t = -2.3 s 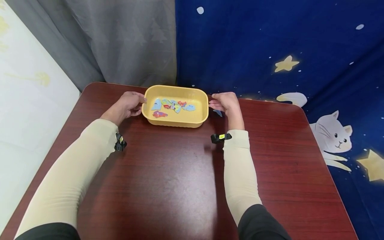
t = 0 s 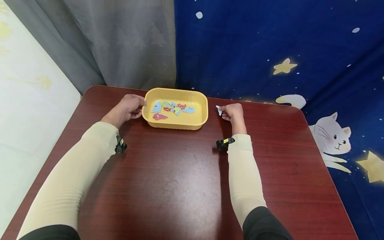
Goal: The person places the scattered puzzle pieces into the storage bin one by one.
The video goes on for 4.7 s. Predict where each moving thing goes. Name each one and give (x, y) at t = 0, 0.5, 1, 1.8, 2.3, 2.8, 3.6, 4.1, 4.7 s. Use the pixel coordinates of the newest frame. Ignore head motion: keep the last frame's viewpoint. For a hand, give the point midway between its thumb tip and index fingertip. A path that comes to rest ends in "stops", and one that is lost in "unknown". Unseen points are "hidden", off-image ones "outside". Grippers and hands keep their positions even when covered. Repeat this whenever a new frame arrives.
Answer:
light blue triangular puzzle piece: (219, 110) (221, 103) (217, 98) (197, 100) (185, 104) (175, 109) (170, 116) stops
right hand: (218, 108) (220, 101) (215, 97) (195, 98) (183, 103) (174, 108) (170, 114) (170, 114) (172, 109)

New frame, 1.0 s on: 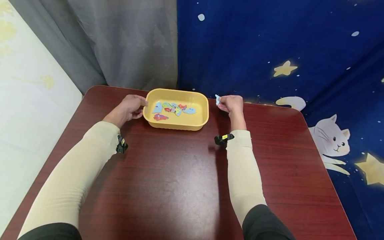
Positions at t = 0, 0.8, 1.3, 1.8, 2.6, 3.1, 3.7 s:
light blue triangular puzzle piece: (218, 99) (197, 101) (186, 105) (176, 110) (170, 117) stops
right hand: (216, 98) (196, 99) (184, 103) (175, 109) (171, 115) (171, 114) (172, 109)

